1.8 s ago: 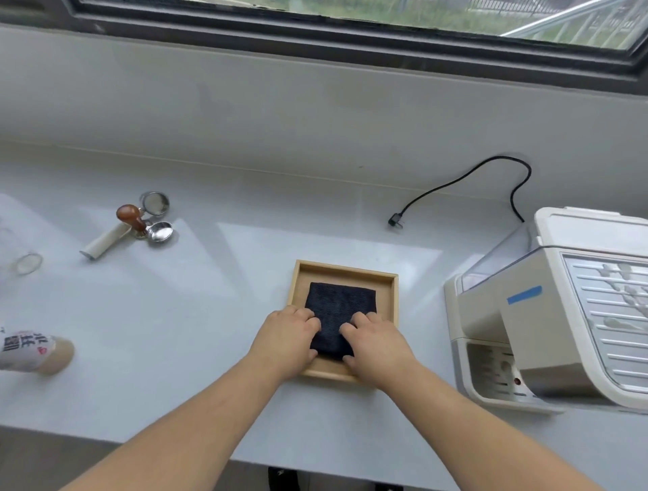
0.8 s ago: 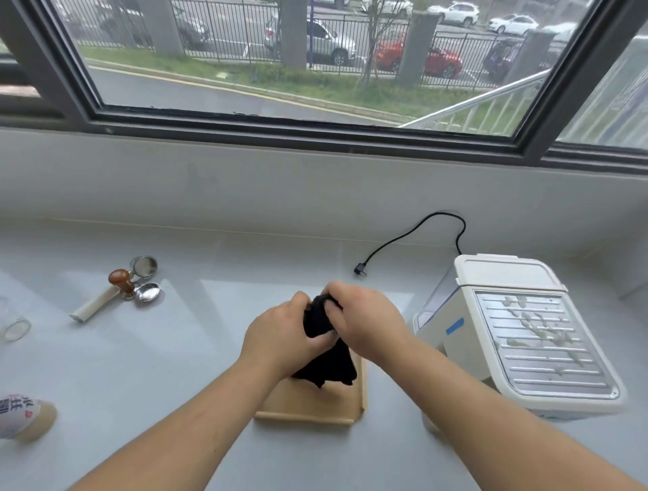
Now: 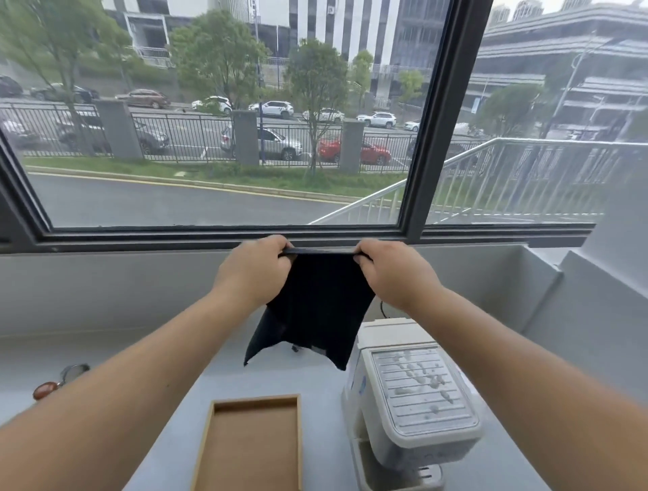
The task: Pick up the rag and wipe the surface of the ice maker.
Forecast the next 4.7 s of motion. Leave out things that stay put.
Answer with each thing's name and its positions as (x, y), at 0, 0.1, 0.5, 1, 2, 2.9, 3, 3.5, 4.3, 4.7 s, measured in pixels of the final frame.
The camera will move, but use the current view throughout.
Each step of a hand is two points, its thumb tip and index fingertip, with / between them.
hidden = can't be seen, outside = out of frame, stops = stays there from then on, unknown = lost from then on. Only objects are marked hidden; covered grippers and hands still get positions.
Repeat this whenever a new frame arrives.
dark navy rag: (316, 304) (337, 280) (401, 295) (419, 319) (400, 335) (441, 389) (439, 382) (410, 341) (397, 346) (430, 403)
left hand: (281, 254)/(293, 260) (303, 235)/(309, 244) (385, 241)/(397, 230) (416, 356)/(391, 297) (408, 348)/(384, 321) (413, 338)/(388, 320) (412, 337)/(388, 320) (387, 336)/(388, 328) (388, 328)/(383, 319) (397, 344)/(387, 324)
right hand: (360, 253)/(356, 258) (380, 233)/(372, 240) (398, 256)/(395, 226) (445, 283)/(430, 268) (396, 362)/(390, 354) (451, 409)/(460, 404) (447, 396)/(454, 391) (409, 346)/(414, 339) (389, 378)/(384, 365) (442, 425)/(448, 420)

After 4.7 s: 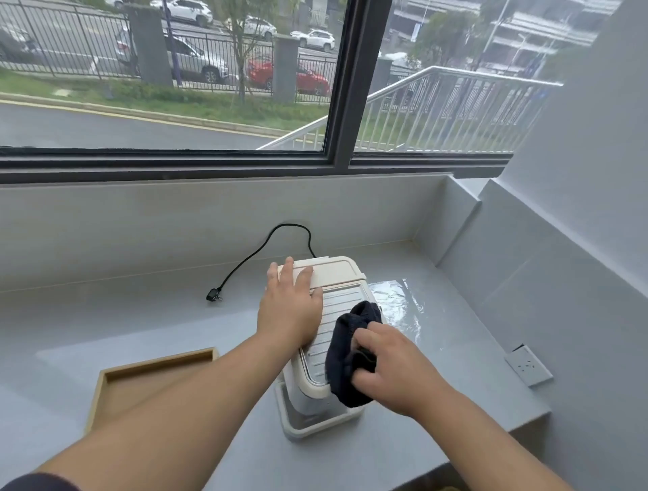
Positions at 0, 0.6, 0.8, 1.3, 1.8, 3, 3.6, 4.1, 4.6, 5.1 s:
dark navy rag: (346, 349) (352, 285) (348, 270) (358, 285) (387, 343) (287, 292) (282, 295) (271, 278) (266, 336) (268, 360)
left hand: (316, 287)/(307, 265) (343, 304)/(320, 275) (344, 305)/(323, 276) (348, 309)/(323, 282) (347, 304)/(321, 277) (265, 281)/(283, 312) (266, 284)/(274, 287) (256, 276)/(262, 280) (259, 333)/(264, 327) (263, 361)/(263, 358)
right hand: (358, 370)/(365, 363) (360, 291)/(361, 286) (353, 264)/(353, 261) (367, 279)/(367, 278) (403, 356)/(410, 354) (281, 337)/(265, 320) (315, 319)/(312, 290) stops

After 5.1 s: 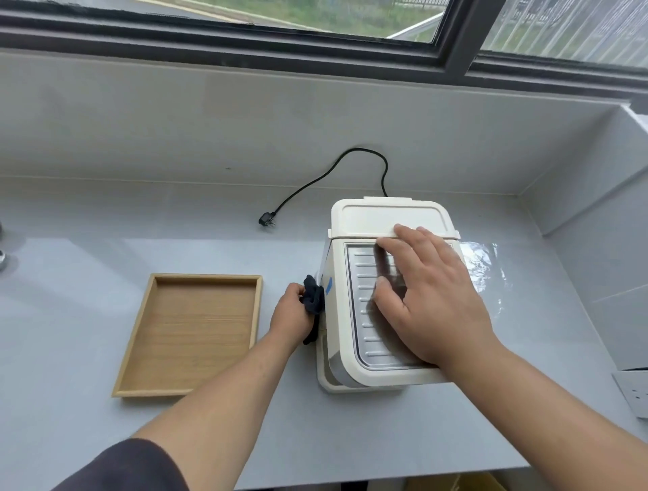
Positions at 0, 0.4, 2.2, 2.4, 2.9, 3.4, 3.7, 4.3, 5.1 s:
dark navy rag: (313, 304) (315, 353) (409, 371) (407, 350) (410, 310) (426, 272) (452, 257) (426, 220) (404, 302)
left hand: (307, 303)/(308, 300) (315, 369)/(315, 362) (583, 324)/(581, 305) (458, 260)/(423, 224) (452, 264)/(411, 227) (454, 264)/(414, 223) (456, 264)/(414, 221) (452, 258)/(411, 225) (391, 227)/(400, 209)
right hand: (383, 279)/(381, 243) (385, 281)/(384, 245) (438, 346)/(430, 337) (435, 334)/(425, 320) (424, 296)/(415, 284) (432, 252)/(424, 241) (461, 229)/(451, 218) (443, 221)/(424, 217) (392, 274)/(389, 242)

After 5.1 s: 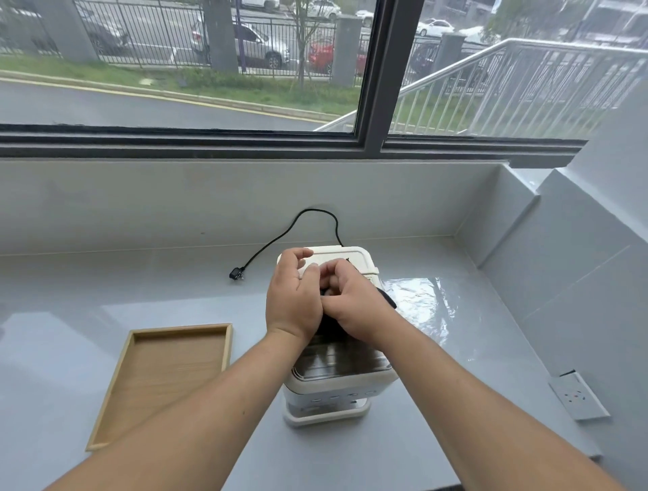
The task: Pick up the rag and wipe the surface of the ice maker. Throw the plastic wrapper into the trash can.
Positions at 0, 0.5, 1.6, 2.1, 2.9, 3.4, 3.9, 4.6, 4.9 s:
dark navy rag: (334, 326) (329, 359) (351, 333) stops
clear plastic wrapper: (420, 309) (420, 309) (420, 309) (420, 309) (420, 309) (420, 309) (444, 319) (511, 375) (526, 412)
left hand: (311, 267)/(317, 254) (326, 272)/(338, 277) (384, 308)/(381, 269) (471, 311)/(463, 267) (464, 336)/(450, 310) (454, 344)/(441, 322) (461, 351)/(451, 316) (520, 363)/(525, 357) (545, 417)/(547, 372)
right hand: (315, 302)/(314, 278) (321, 338)/(323, 317) (400, 317)/(412, 288) (475, 310)/(488, 277) (472, 338)/(482, 316) (463, 344)/(470, 335) (479, 343)/(478, 342) (539, 349)/(519, 357) (537, 395)/(540, 380)

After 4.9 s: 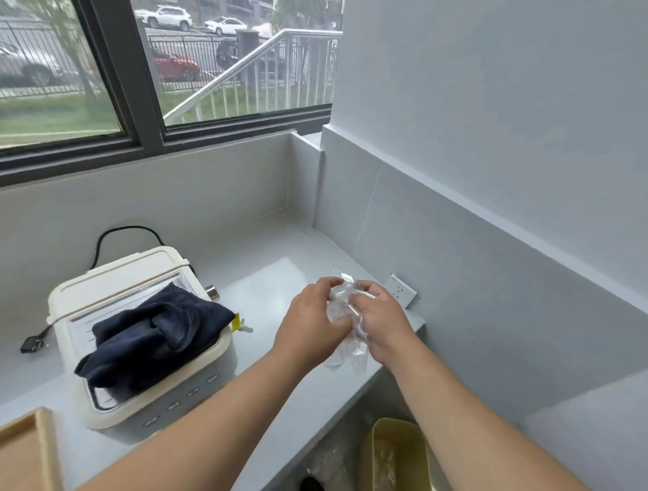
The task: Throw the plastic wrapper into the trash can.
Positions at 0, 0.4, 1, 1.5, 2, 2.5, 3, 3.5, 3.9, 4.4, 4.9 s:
clear plastic wrapper: (346, 319) (393, 352) (442, 380) (432, 402) (403, 426) (388, 445) (387, 447) (388, 446) (392, 462) stops
left hand: (348, 314)/(342, 280) (431, 407)/(397, 314) (465, 374)/(459, 371) (451, 392)/(430, 363) (393, 381)/(388, 345) (392, 379)/(385, 344) (395, 377)/(386, 344) (396, 377)/(386, 344) (394, 378)/(386, 344) (402, 376)/(390, 342) (405, 349)/(384, 311)
right hand: (346, 302)/(345, 289) (399, 331)/(387, 331) (475, 353)/(466, 352) (443, 375)/(448, 365) (418, 393)/(425, 391) (397, 416)/(405, 413) (399, 433)/(410, 422) (391, 439)/(407, 423) (394, 421)/(408, 414) (415, 401)/(429, 382) (418, 354)/(429, 325)

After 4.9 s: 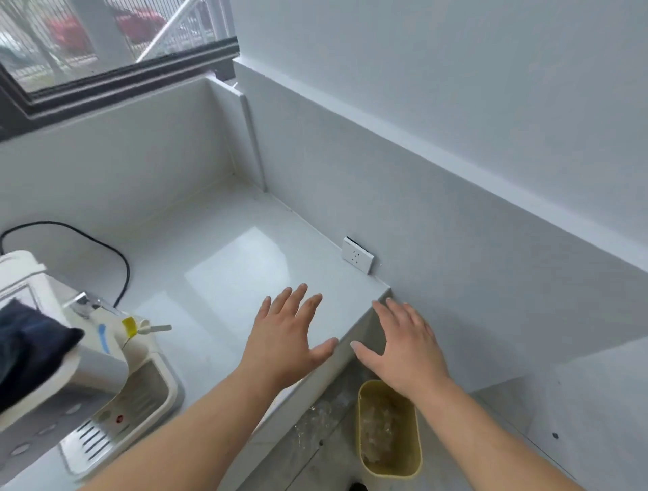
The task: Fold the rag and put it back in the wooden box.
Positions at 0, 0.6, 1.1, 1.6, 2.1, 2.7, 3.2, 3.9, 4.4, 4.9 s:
dark navy rag: (25, 349) (25, 349) (25, 349) (100, 330) (86, 326) (13, 279) outside outside outside outside
left hand: (335, 336)/(318, 290) (231, 296)/(204, 239) (29, 337)/(3, 285) outside outside outside outside outside outside outside
right hand: (355, 339)/(377, 299) (248, 291)/(276, 229) (33, 327)/(76, 240) outside/(2, 334) outside outside outside outside outside outside

